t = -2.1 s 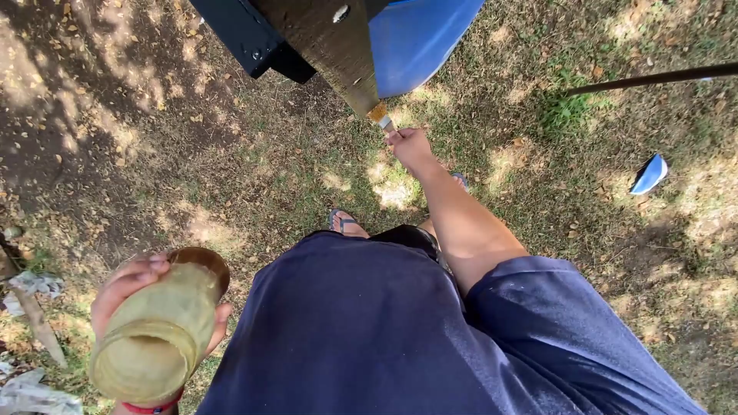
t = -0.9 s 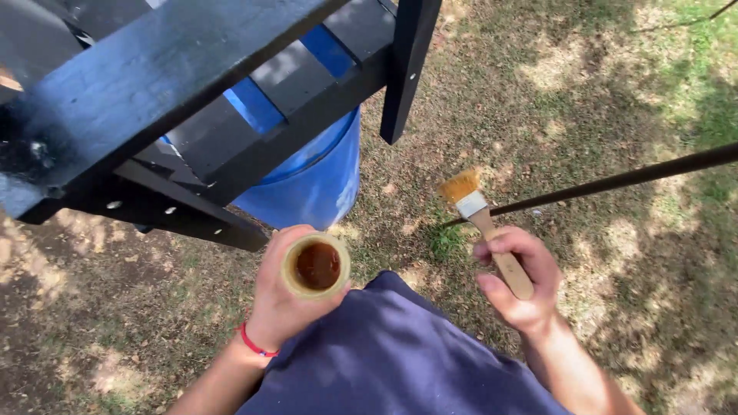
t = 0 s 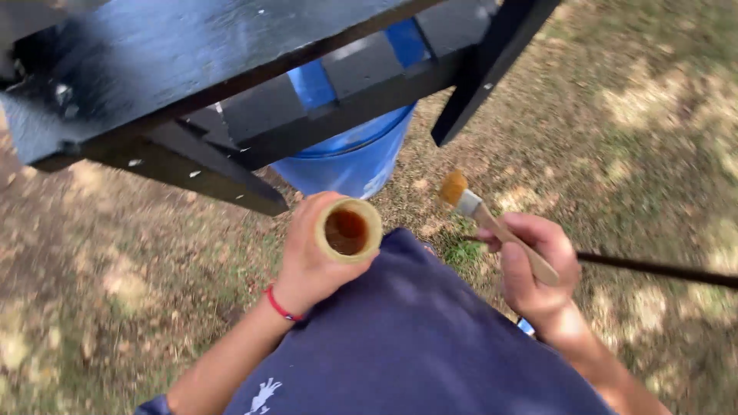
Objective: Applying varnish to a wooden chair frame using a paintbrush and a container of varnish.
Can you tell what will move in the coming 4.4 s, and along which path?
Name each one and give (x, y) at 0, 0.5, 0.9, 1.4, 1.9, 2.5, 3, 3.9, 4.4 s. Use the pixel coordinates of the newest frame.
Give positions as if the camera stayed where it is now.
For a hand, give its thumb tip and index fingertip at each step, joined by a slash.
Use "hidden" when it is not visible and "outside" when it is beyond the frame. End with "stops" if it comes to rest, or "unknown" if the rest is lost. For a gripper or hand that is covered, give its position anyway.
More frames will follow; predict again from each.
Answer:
glass jar of varnish: (347, 229) (388, 226) (326, 247) (287, 274) (277, 280) (271, 277) (273, 267) (279, 258) (271, 251)
wooden-handled paintbrush: (494, 225) (526, 202) (446, 257) (324, 283) (294, 294) (292, 301) (304, 288) (310, 269) (329, 222)
left hand: (375, 254)/(347, 203) (415, 238)/(376, 201) (353, 251)/(307, 225) (289, 257)/(256, 249) (276, 265)/(248, 256) (268, 268)/(244, 251) (273, 255)/(242, 239) (273, 243)/(248, 234) (303, 254)/(255, 231)
right hand: (506, 244)/(502, 219) (561, 216)/(544, 199) (482, 271)/(463, 257) (324, 294)/(310, 283) (333, 309)/(303, 304) (329, 308)/(311, 315) (310, 294)/(288, 287) (302, 281)/(302, 269) (352, 191)/(336, 204)

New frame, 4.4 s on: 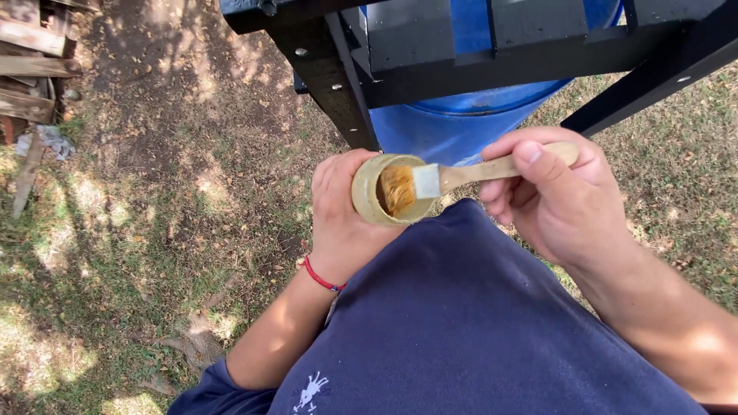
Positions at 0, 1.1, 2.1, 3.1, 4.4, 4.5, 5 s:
glass jar of varnish: (389, 189) (321, 234) (311, 261) (302, 277) (298, 276) stops
wooden-handled paintbrush: (473, 174) (392, 40) (373, 25) (374, 126) (377, 68) (366, 27) (386, 99)
left hand: (417, 202)/(381, 163) (359, 242)/(315, 210) (348, 260)/(308, 242) (337, 275)/(292, 253) (338, 273)/(292, 252) stops
right hand: (518, 146)/(488, 157) (414, 65)/(405, 44) (387, 38)/(367, 5) (397, 130)/(382, 130) (399, 71)/(380, 56) (406, 29)/(381, 23) (406, 98)/(389, 87)

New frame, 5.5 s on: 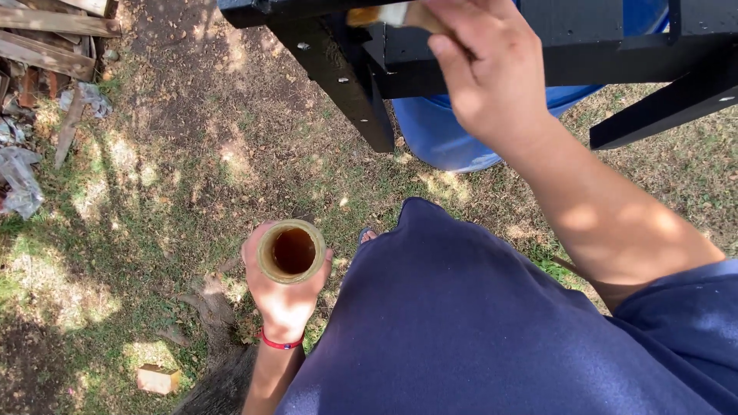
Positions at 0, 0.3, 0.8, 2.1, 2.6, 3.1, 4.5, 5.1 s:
glass jar of varnish: (292, 251) (285, 254) (289, 254) (280, 262) (268, 268) stops
wooden-handled paintbrush: (417, 16) (407, 121) (382, 83) (396, 95) (396, 86) (399, 91) (404, 113) (421, 127)
left hand: (329, 253)/(289, 230) (325, 250)/(274, 229) (325, 255)/(284, 236) (317, 263)/(276, 240) (309, 268)/(253, 243) (311, 265)/(258, 240) (313, 267)/(266, 244) (311, 268)/(264, 248)
right hand: (440, 38)/(426, 2) (428, 139)/(423, 125) (405, 107)/(405, 107) (409, 103)/(398, 86) (408, 93)/(403, 86) (424, 97)/(413, 86) (418, 117)/(411, 120) (433, 133)/(434, 137)

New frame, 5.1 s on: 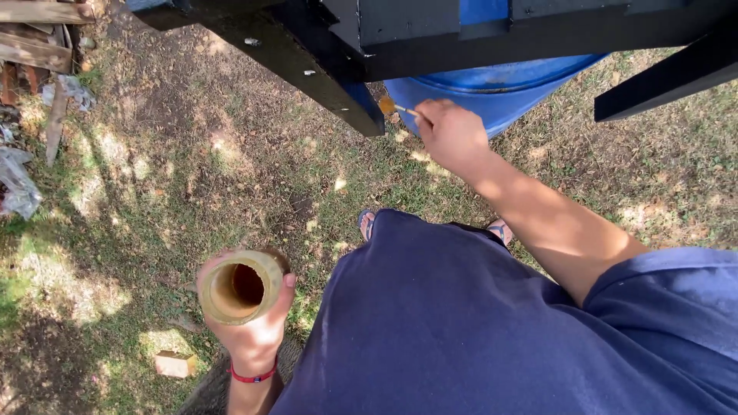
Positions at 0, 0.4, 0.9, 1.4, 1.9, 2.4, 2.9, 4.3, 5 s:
glass jar of varnish: (242, 285) (243, 289) (238, 281) (234, 285) (242, 280) (247, 275) (257, 263) (253, 262) (244, 278)
wooden-handled paintbrush: (406, 111) (384, 104) (391, 116) (396, 118) (406, 119) (414, 127) (392, 106) (403, 118) (397, 116)
left hand: (291, 278)/(237, 261) (290, 283)/(234, 262) (283, 275)/(228, 253) (278, 278)/(228, 256) (285, 277)/(225, 248) (287, 274)/(233, 242) (296, 266)/(242, 232) (295, 262)/(242, 229) (286, 275)/(230, 247)
right hand: (420, 117)/(421, 121) (394, 107)/(386, 99) (408, 122)/(393, 113) (424, 127)/(403, 122) (430, 133)/(415, 120) (419, 130)/(418, 137) (396, 107)/(397, 112) (428, 131)/(415, 121) (405, 118)/(401, 128)

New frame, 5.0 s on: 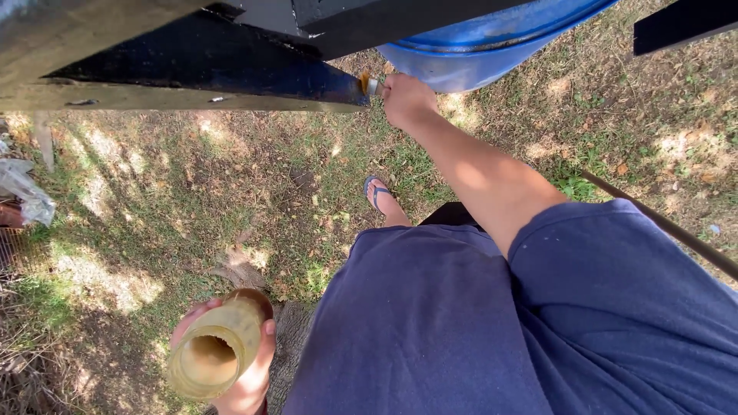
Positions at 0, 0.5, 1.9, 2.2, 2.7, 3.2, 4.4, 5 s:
glass jar of varnish: (220, 344) (218, 351) (233, 334) (229, 341) (240, 343) (240, 346) (241, 361) (241, 375)
wooden-handled paintbrush: (379, 88) (379, 89) (333, 68) (357, 92) (335, 99) (393, 110) (384, 101) (269, 38)
left hand: (270, 326)/(197, 310) (266, 333)/(194, 320) (281, 321)/(212, 304) (280, 326)/(208, 312) (291, 328)/(224, 311) (293, 327)/(224, 313) (296, 337)/(223, 329) (290, 347)/(220, 348)
right hand: (389, 89)/(387, 102) (409, 101)/(389, 95) (352, 73)/(344, 59) (383, 95)/(368, 87) (366, 104)/(347, 91) (425, 120)/(407, 118) (392, 108)/(400, 130) (293, 46)/(302, 43)

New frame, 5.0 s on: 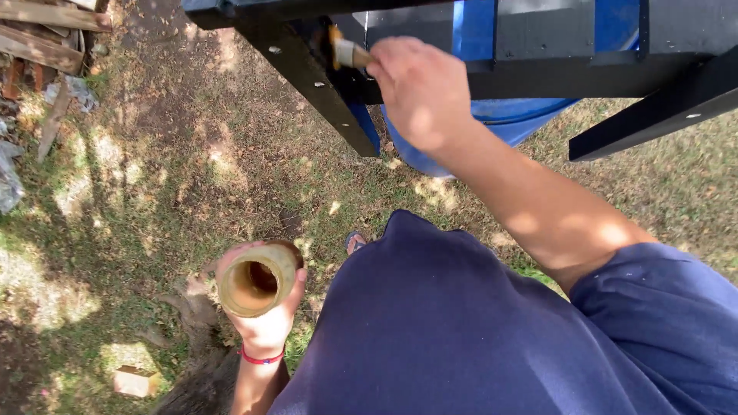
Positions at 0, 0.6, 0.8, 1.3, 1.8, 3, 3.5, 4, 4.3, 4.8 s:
glass jar of varnish: (257, 279) (243, 296) (232, 295) (232, 274) (229, 275) (238, 277) (218, 319) (208, 341) (202, 329) (202, 342)
wooden-handled paintbrush: (362, 58) (386, 111) (369, 79) (375, 102) (381, 120) (344, 47) (368, 93) (384, 126) (392, 141) (434, 197)
left hand: (300, 271)/(250, 251) (287, 288)/(226, 268) (276, 289)/(222, 266) (271, 273)/(220, 251) (268, 270)/(222, 250) (282, 276)/(232, 250) (266, 302)/(193, 301) (251, 320)/(190, 325) (243, 309)/(179, 313) (238, 324)/(189, 332)
right hand: (374, 65)/(378, 66) (397, 123)/(406, 133) (378, 92)/(387, 100) (379, 118)/(385, 117) (392, 132)/(402, 146) (362, 64)/(357, 43) unknown

